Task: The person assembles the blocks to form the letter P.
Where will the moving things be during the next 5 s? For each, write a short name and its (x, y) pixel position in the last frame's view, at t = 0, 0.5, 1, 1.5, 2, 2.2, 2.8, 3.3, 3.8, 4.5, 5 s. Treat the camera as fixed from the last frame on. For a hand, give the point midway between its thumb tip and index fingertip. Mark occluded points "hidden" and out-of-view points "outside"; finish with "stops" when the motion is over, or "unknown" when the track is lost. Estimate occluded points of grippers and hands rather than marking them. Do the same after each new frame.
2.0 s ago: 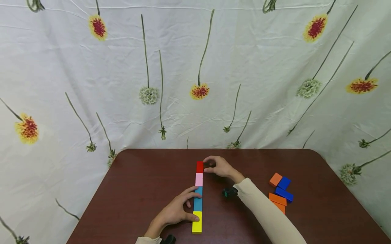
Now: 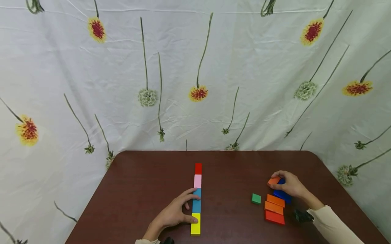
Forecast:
salmon-orange short block: (274, 181) (273, 181) (272, 180) (264, 175) (251, 167) (246, 163) (220, 158) (204, 153) (200, 156) stops
right hand: (263, 182) (264, 181) (262, 181) (255, 175) (242, 167) (237, 164) (213, 159) (196, 155) (193, 157) stops

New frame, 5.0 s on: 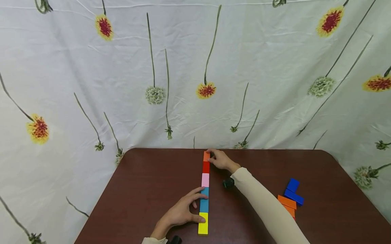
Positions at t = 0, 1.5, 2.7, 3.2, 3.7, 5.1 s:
dark blue block: (293, 184) (293, 184) (293, 184) (293, 186) (293, 186) (255, 164)
yellow block: (203, 224) (203, 233) stops
right hand: (199, 156) (201, 159) (281, 180) (283, 186) (282, 187) (244, 162)

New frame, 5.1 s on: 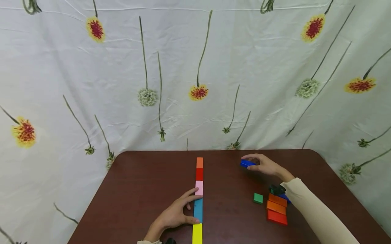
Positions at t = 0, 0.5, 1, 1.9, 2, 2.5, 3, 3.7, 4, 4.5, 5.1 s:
dark blue block: (247, 164) (231, 159) (217, 162) (212, 161) stops
right hand: (237, 163) (219, 159) (206, 162) (207, 159) (207, 159) (206, 159) (206, 159) (207, 158) (214, 158) (238, 162) (265, 181)

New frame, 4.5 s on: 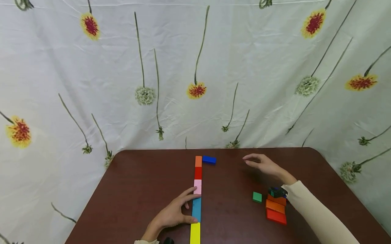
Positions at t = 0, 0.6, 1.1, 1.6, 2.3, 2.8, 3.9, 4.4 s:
dark blue block: (283, 194) (283, 194) (282, 193) (281, 188) (274, 180) (259, 170) (226, 165) (222, 162)
right hand: (237, 160) (264, 180) (272, 187) (272, 183) (263, 179) (249, 169) (215, 164) (212, 161)

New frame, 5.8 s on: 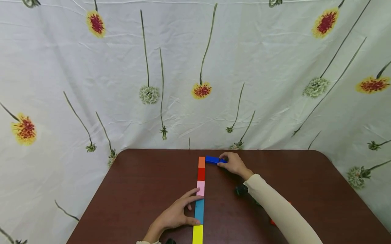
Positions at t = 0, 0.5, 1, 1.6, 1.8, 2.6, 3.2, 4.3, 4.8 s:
right hand: (211, 161) (213, 162) (214, 162) (217, 159) (222, 161) (266, 196) (270, 200) (270, 198) (268, 195)

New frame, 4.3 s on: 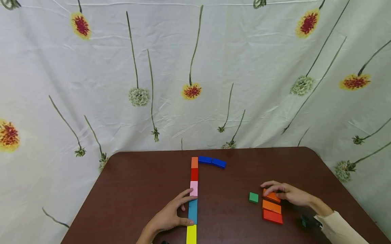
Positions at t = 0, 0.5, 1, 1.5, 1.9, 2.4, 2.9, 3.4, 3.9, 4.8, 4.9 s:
orange long block: (271, 195) (271, 196) (271, 196) (271, 196) (271, 193) (269, 191) (266, 188) (256, 180) (240, 176) (231, 174) (230, 174)
right hand: (261, 196) (260, 193) (259, 193) (260, 192) (262, 197) (259, 193) (255, 189) (245, 181) (231, 176) (222, 175) (222, 175)

